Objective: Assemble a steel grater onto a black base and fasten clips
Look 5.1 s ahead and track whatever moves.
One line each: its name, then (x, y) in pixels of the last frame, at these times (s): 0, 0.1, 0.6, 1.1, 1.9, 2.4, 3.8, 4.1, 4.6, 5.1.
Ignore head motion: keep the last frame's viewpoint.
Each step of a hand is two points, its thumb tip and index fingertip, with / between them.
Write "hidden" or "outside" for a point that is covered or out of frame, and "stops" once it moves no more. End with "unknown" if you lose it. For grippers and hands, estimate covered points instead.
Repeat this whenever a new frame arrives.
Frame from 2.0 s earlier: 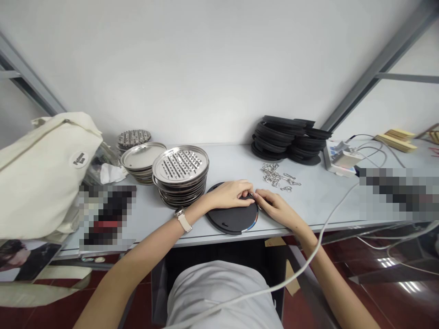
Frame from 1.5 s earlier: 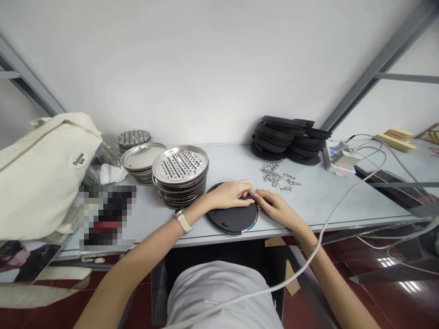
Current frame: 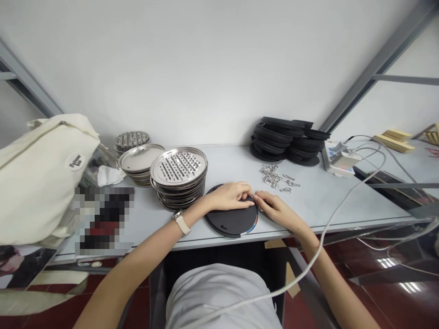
left hand: (253, 205)/(250, 201) (253, 205)/(250, 201) (253, 205)/(250, 201) (249, 206)/(250, 201) (250, 206)/(255, 192) (251, 205)/(251, 200) stops

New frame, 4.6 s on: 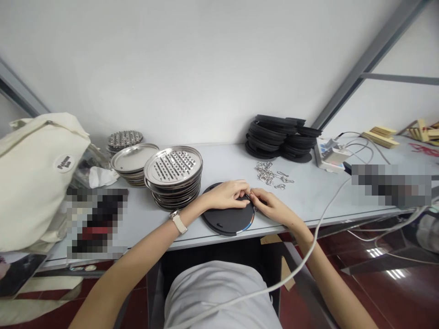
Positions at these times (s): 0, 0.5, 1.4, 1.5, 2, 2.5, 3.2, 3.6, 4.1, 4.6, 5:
left hand: (247, 203)/(247, 199) (245, 199)/(247, 197) (246, 203)/(250, 191) (247, 202)/(251, 191) (247, 203)/(255, 182) (246, 203)/(255, 184) (246, 203)/(253, 188) (246, 202)/(253, 189) (245, 202)/(254, 190) (243, 199)/(253, 189) (245, 204)/(249, 191)
right hand: (249, 196)/(249, 204) (251, 195)/(258, 205) (248, 194)/(250, 204) (248, 194)/(251, 204) (249, 195)/(256, 205) (248, 195)/(253, 205) (249, 196)/(254, 206) (249, 196)/(257, 205) (249, 197)/(257, 206) (251, 194)/(259, 205) (248, 194)/(254, 205)

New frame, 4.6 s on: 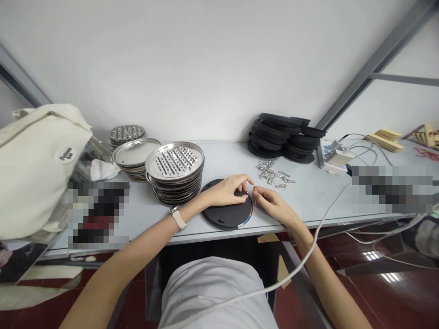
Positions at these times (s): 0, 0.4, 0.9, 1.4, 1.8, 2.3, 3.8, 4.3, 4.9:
right hand: (252, 192)/(259, 203) (249, 193)/(254, 203) (250, 194)/(251, 203) (250, 195)/(257, 205) (252, 194)/(261, 203) (250, 192)/(248, 197) (251, 195)/(256, 201) stops

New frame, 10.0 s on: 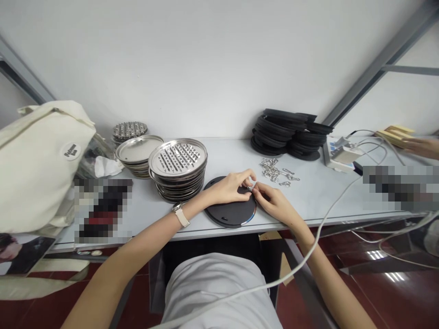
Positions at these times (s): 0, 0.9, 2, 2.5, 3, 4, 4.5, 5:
left hand: (250, 195)/(258, 183) (250, 195)/(257, 185) (250, 195)/(258, 185) (249, 193)/(254, 184) (249, 194)/(252, 188) (247, 195)/(250, 188) stops
right hand: (253, 191)/(259, 200) (253, 190)/(247, 191) (253, 191)/(256, 200) stops

